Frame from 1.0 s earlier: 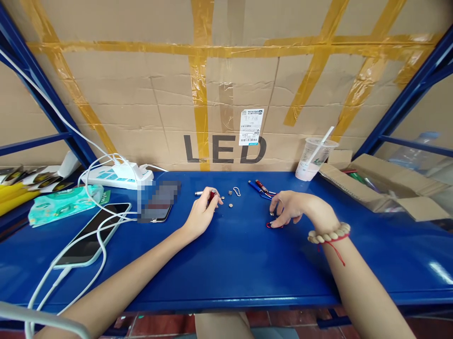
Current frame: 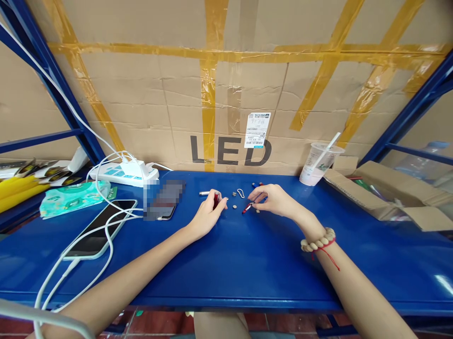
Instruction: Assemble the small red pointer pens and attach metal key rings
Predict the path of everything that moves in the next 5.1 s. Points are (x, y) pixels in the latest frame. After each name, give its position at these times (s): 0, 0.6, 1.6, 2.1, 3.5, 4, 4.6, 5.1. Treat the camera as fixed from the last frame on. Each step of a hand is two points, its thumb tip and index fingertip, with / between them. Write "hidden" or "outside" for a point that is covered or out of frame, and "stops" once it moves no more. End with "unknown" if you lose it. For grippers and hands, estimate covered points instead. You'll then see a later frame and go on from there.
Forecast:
red pointer pen body: (216, 200) (220, 199) (213, 195) (216, 197) (221, 208) (224, 210) (222, 210) (220, 206)
red carabiner key ring: (247, 209) (232, 201) (227, 200) (231, 198) (251, 203) hidden hidden hidden
left hand: (227, 197)/(223, 203) (236, 198)/(223, 204) (225, 193)/(219, 198) (232, 197)/(221, 196) (236, 215)/(228, 211) (238, 220)/(231, 214) (235, 220)/(229, 212) (236, 215)/(223, 210)
right hand: (253, 207)/(248, 201) (232, 208)/(226, 191) (230, 205)/(221, 198) (232, 202)/(230, 205) (252, 215)/(255, 214) (234, 202)/(238, 201) (230, 206)/(226, 204) (235, 205)/(235, 207)

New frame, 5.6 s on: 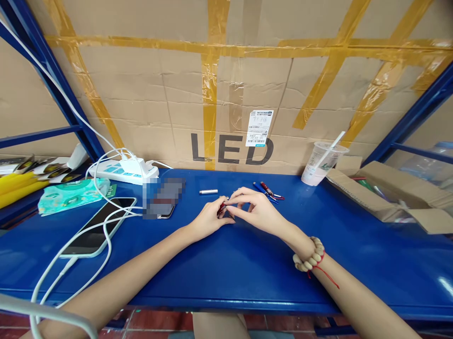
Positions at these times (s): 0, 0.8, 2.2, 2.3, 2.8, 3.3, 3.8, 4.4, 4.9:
red pointer pen body: (222, 208) (216, 201) (229, 211) (229, 210) (226, 204) (220, 199) (218, 201) (220, 200) (224, 199)
red carabiner key ring: hidden hidden hidden hidden hidden (252, 201) (233, 204) (232, 201) (231, 194)
left hand: (237, 220)/(227, 211) (234, 201)/(222, 204) (230, 213)/(235, 211) (230, 211)/(235, 209) (231, 206)/(235, 204) (229, 199)/(225, 207) (229, 199)/(222, 206) (232, 200)/(222, 205) (232, 198)/(230, 207)
right hand: (229, 207)/(224, 206) (238, 195)/(236, 194) (234, 210)/(237, 213) (232, 208)/(237, 212) (232, 203)/(235, 206) (255, 204)/(254, 206) (232, 209)/(225, 199) (232, 204)/(230, 208) (235, 199)/(229, 194)

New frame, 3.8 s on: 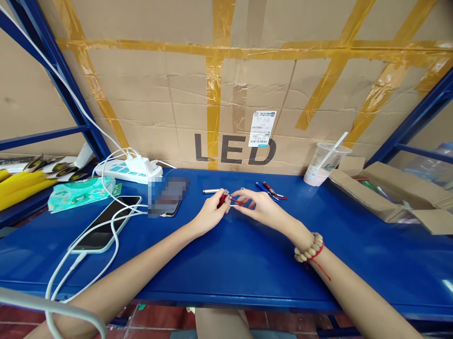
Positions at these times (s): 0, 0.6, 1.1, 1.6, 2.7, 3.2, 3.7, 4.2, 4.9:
red pointer pen body: (222, 200) (224, 199) (228, 198) hidden (222, 200) (231, 199) (236, 206) (233, 203) (219, 195)
red carabiner key ring: (236, 203) (236, 200) (235, 193) (237, 191) hidden (251, 205) hidden hidden (242, 203)
left hand: (233, 198)/(226, 205) (235, 199)/(226, 204) (235, 197)/(234, 206) (229, 188)/(229, 195) (244, 209)/(227, 200) (235, 198)/(239, 205) (236, 206)/(241, 214) (234, 204)/(242, 200) (230, 192)/(225, 200)
right hand: (236, 208)/(229, 198) (235, 203)/(233, 207) (239, 198)/(233, 193) (242, 196)/(236, 194) (239, 206)/(234, 206) (244, 192)/(243, 193) (241, 203)/(244, 206) (236, 201)/(239, 211) (244, 206)/(242, 204)

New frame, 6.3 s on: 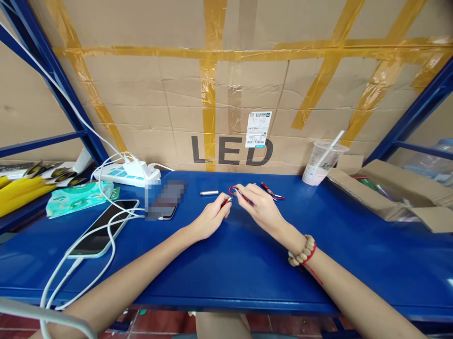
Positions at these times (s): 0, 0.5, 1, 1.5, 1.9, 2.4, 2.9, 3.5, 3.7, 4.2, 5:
red pointer pen body: (226, 202) (221, 198) (224, 209) (278, 182) hidden hidden hidden hidden hidden hidden hidden
red carabiner key ring: (234, 190) (232, 194) (232, 216) hidden hidden hidden hidden hidden hidden hidden hidden
silver pointer pen body: (210, 193) (210, 193) (210, 193) (212, 193) (215, 200) (221, 201) (226, 203) (221, 200) (203, 190) (219, 199) (224, 201)
left hand: (231, 202)/(230, 208) (227, 199)/(228, 204) (232, 210)/(227, 205) (215, 198)/(218, 187) (219, 199)/(223, 200) (229, 201)/(228, 199) (234, 207)/(232, 201) (228, 202)/(227, 198) (212, 186)/(213, 185) (227, 199)/(227, 195) (230, 202)/(235, 200)
right hand: (238, 194)/(232, 191) (235, 200)/(228, 194) (230, 208)/(228, 215) (279, 182)/(277, 183) (252, 188)/(250, 186) (232, 204)/(228, 200) (236, 194)/(233, 192) (236, 198)/(234, 198) (240, 201)/(240, 192) (242, 198)/(240, 199) (232, 200)/(230, 201)

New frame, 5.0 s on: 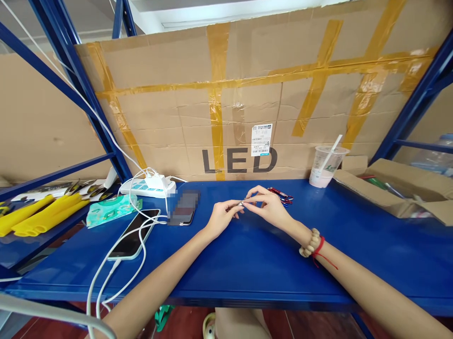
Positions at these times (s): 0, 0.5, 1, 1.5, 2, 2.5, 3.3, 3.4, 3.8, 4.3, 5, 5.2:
silver pointer pen body: (238, 204) (234, 211) (234, 205) (232, 202) (233, 205) (232, 206) (234, 206) (234, 205) (237, 208) (227, 199) (230, 201) (233, 203)
left hand: (242, 206)/(247, 204) (246, 213)/(246, 209) (243, 207)/(235, 206) (240, 206)/(233, 205) (237, 207)/(234, 208) (235, 212)/(238, 215) (241, 213)/(237, 205) (241, 212)/(237, 205) (243, 214)/(241, 207) (232, 202)/(230, 199) (235, 204)/(235, 201) (237, 207)/(238, 203)
right hand: (244, 204)/(242, 205) (242, 209)/(241, 208) (249, 204)/(244, 199) (238, 204)/(236, 200) (237, 207)/(238, 207) (244, 206)/(242, 199) (240, 205)/(241, 205) (239, 205)/(238, 205) (241, 203)/(241, 204) (246, 202)/(244, 195) (242, 208)/(240, 207) (244, 209)/(244, 210)

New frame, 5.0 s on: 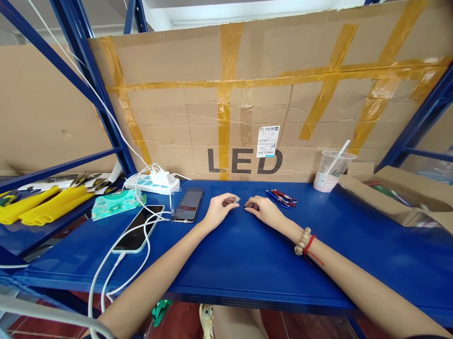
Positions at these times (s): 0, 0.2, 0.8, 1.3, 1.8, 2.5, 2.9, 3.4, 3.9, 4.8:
silver pointer pen body: (236, 201) (238, 202) (240, 204) (242, 207) (235, 197) (240, 201) (241, 204) (237, 198) (242, 202) (246, 205)
left hand: (240, 204)/(241, 201) (242, 206)/(243, 202) (245, 208)/(245, 203) (245, 210)/(245, 206) (236, 197)/(239, 199) (243, 202)/(245, 203) (246, 204)/(248, 206) (241, 199)/(242, 200) (244, 204)/(248, 203) (246, 207)/(253, 209)
right hand: (246, 207)/(244, 207) (248, 209)/(248, 210) (247, 204)/(245, 204) (246, 208)/(244, 209) (256, 197)/(252, 190) (247, 209)/(248, 208) (247, 202)/(244, 204) (255, 198)/(251, 192) (252, 196)/(250, 196) (248, 198)/(253, 216)

